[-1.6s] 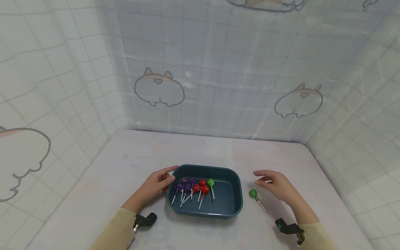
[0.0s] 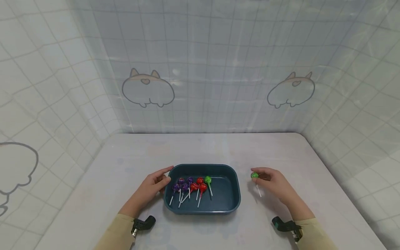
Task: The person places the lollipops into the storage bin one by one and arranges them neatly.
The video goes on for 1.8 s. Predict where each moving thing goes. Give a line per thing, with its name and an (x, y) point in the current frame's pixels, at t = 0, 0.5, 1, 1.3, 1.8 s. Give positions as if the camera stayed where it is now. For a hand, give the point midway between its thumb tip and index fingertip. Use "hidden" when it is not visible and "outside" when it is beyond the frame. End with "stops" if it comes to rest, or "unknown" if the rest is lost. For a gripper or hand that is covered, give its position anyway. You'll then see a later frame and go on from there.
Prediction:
green lollipop with white stick: (255, 178) (255, 176) (249, 173) (240, 170) (222, 176)
right hand: (247, 177) (249, 175) (243, 172) (235, 170) (216, 176)

